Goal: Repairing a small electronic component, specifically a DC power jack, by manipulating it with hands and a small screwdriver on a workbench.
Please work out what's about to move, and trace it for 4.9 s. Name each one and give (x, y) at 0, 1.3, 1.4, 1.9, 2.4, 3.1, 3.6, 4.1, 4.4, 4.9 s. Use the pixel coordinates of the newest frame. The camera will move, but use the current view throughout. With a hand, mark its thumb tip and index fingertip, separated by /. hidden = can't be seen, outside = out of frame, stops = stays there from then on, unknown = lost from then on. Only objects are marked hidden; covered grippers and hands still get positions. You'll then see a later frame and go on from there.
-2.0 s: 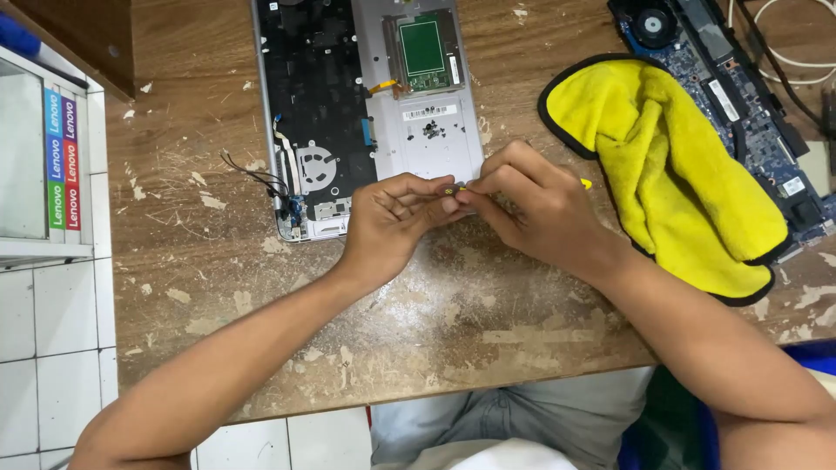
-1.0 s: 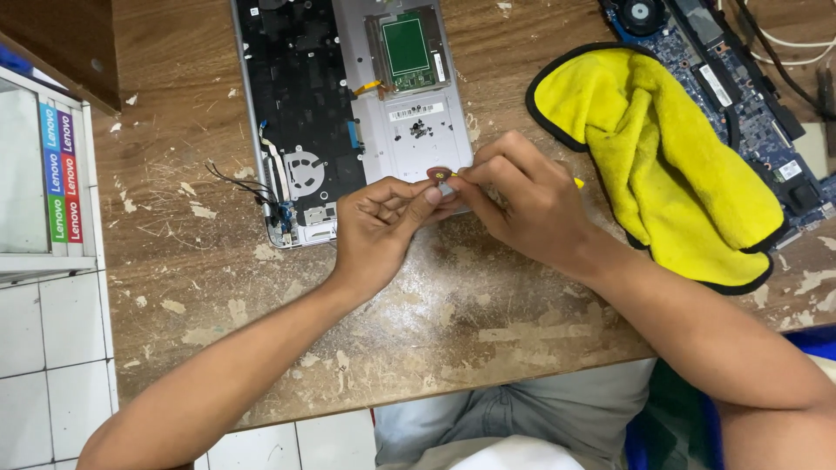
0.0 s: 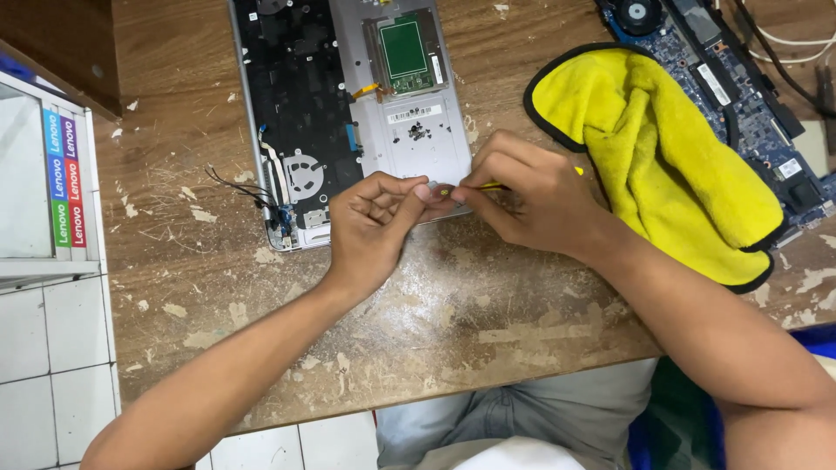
small silver metal component (DC jack bracket): (438, 192) (449, 194) (455, 196) (481, 183) (479, 190) (468, 178) (475, 177) (478, 181) stops
small yellow-handled pliers: (496, 185) (502, 181) (508, 179) (539, 165) (542, 165) (539, 157) (527, 157) (532, 159) (533, 157) (536, 151)
left hand: (426, 189)/(429, 181) (441, 197)/(442, 186) (448, 200)/(447, 187) (480, 198)/(473, 174) (484, 203)/(477, 175) (478, 194)/(482, 159) (476, 186)/(484, 166) (483, 201)/(484, 158) stops
right hand: (453, 188)/(467, 191) (457, 194)/(465, 191) (460, 194)/(471, 189) (490, 193)/(501, 187) (493, 193)/(497, 192) (493, 178)/(491, 162) (506, 165)/(513, 157) (500, 165)/(508, 167) (503, 165)/(513, 168) (499, 158)/(510, 161)

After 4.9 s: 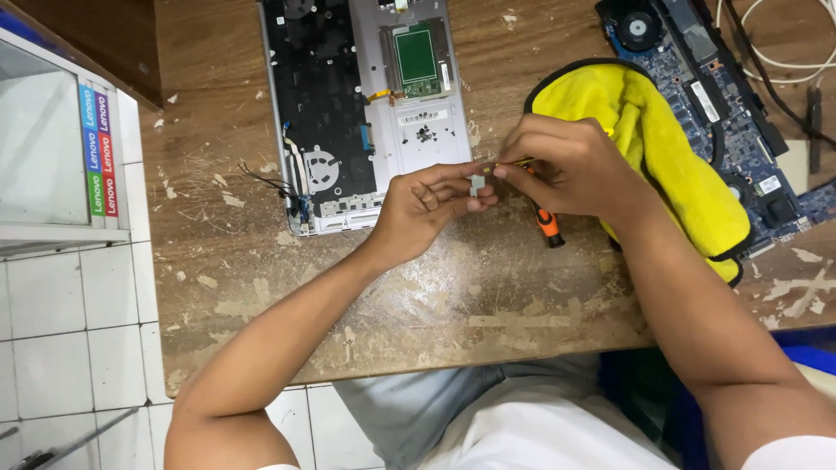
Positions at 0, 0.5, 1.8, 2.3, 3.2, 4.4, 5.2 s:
small silver metal component (DC jack bracket): (477, 184) (469, 193) (468, 204) (462, 199) (467, 206) (478, 193) (477, 196)
small yellow-handled pliers: (525, 162) (518, 174) (519, 189) (511, 191) (504, 207) (520, 184) (514, 197)
left hand: (481, 206)/(484, 163) (474, 207)/(476, 164) (480, 221)/(462, 194) (472, 212)/(453, 188) (467, 208)/(459, 189) (475, 200)/(470, 186) (477, 205)/(470, 190)
right hand: (493, 166)/(502, 169) (482, 180)/(495, 183) (464, 201)/(486, 201) (464, 197)/(479, 205) (477, 205)/(483, 209) (484, 193)/(490, 187) (481, 196)/(484, 192)

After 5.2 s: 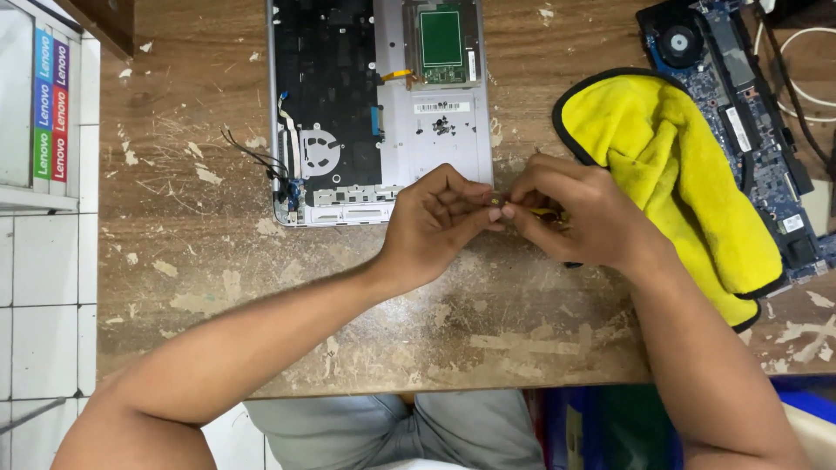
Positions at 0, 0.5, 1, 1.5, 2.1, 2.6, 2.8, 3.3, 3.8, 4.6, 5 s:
small yellow-handled pliers: (539, 210) (542, 212) (550, 209) (544, 202) (529, 203) (526, 201) (523, 200) (528, 198) (528, 197) (519, 199) (520, 198)
left hand: (496, 214)/(489, 197) (498, 218)/(492, 198) (500, 210)/(503, 192) (498, 212)/(496, 184) (504, 221)/(507, 185) (502, 218)/(502, 179) (503, 221)/(504, 179) (499, 213)/(497, 172) (493, 209)/(496, 171) (500, 214)/(500, 161) (500, 216)/(496, 159)
right hand: (502, 205)/(506, 201) (498, 204)/(503, 202) (499, 205)/(500, 205) (510, 200)/(515, 203) (504, 199)/(513, 205) (511, 203)/(521, 205) (506, 202)/(518, 205) (513, 196)/(526, 201) (519, 197)/(528, 203) (510, 198)/(514, 205) (506, 201)/(514, 209)

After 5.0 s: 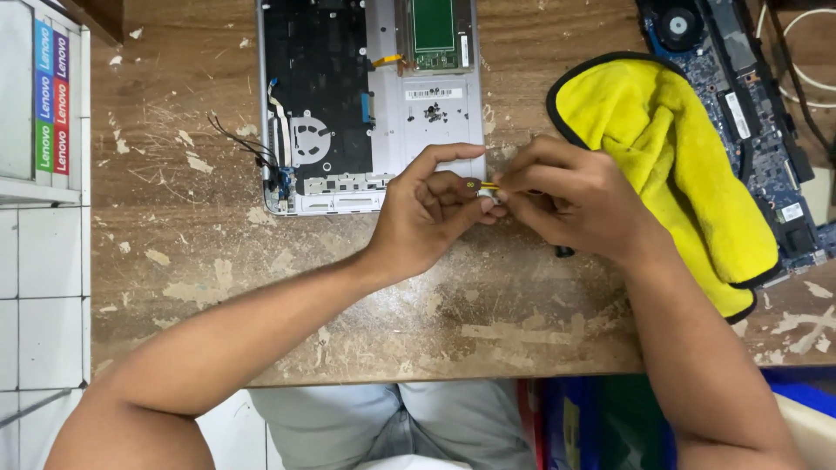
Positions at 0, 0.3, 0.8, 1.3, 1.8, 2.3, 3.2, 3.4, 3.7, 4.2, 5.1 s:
small yellow-handled pliers: (509, 188) (510, 189) (513, 191) (519, 190) (522, 193) (529, 196) (517, 186) (521, 183) stops
right hand: (495, 191)/(503, 199) (499, 190)/(505, 197) (508, 188)/(515, 200) (513, 185)/(518, 200) (507, 190)/(509, 198) (506, 196)/(511, 201) (513, 186)/(516, 195) (526, 182)/(525, 194) (534, 177)/(530, 190) (531, 179)/(538, 195) (527, 181)/(528, 195)

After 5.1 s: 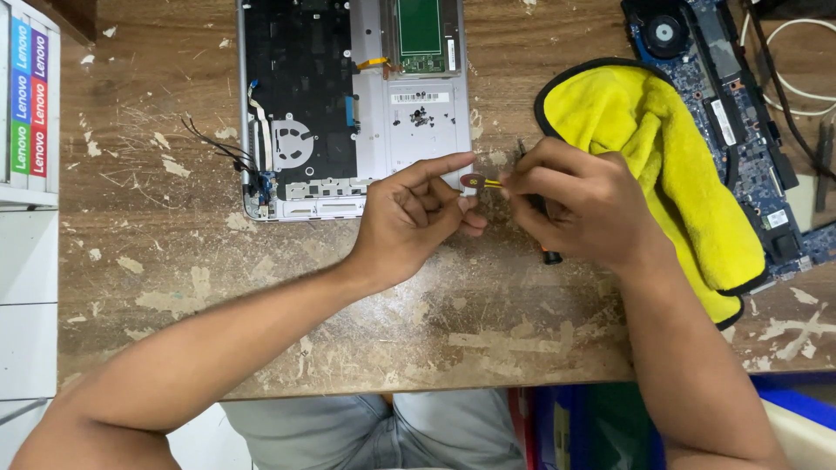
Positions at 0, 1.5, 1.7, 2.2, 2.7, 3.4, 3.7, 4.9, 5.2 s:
small yellow-handled pliers: (512, 187) (511, 185) (511, 188) (512, 195) (512, 195) (510, 188) (512, 197) (514, 195) (512, 203)
left hand: (465, 206)/(474, 159) (466, 212)/(469, 154) (465, 210)/(469, 152) (461, 207)/(464, 150) (461, 206)/(465, 150) (469, 211)/(473, 157) (463, 208)/(468, 154) (476, 218)/(478, 189) (471, 209)/(465, 183)
right hand: (514, 184)/(515, 199) (508, 184)/(512, 197) (507, 188)/(510, 197) (507, 190)/(514, 204) (508, 190)/(514, 204) (508, 186)/(517, 199) (502, 194)/(512, 204) (503, 192)/(508, 200) (496, 201)/(502, 205)

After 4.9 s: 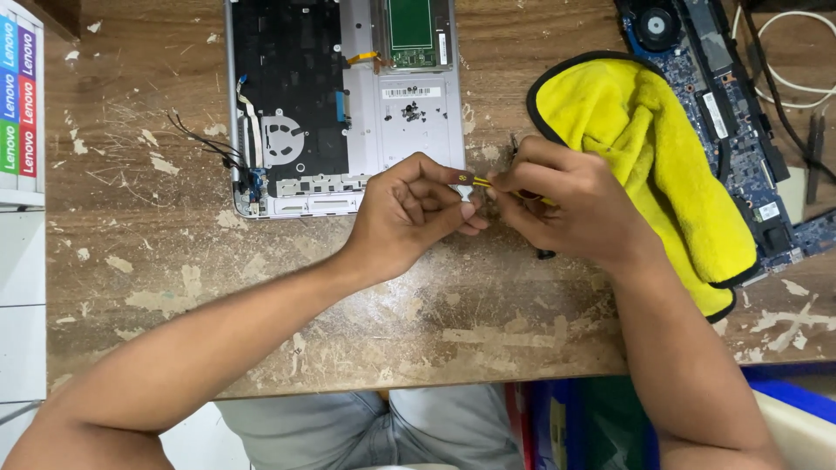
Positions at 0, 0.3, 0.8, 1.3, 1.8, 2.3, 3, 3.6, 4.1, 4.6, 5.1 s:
small silver metal component (DC jack bracket): (462, 191) (461, 192) (459, 187) (446, 172) (450, 175) (465, 192) (457, 186) (467, 193) (468, 196) (460, 197) (467, 185)
left hand: (469, 213)/(471, 184) (463, 204)/(458, 178) (454, 192)/(452, 177) (441, 178)/(449, 169) (441, 181)/(449, 174) (452, 190)/(461, 182) (455, 193)/(455, 177) (466, 206)/(472, 196) (460, 205)/(469, 192) (451, 192)/(460, 193) (457, 197)/(466, 194)

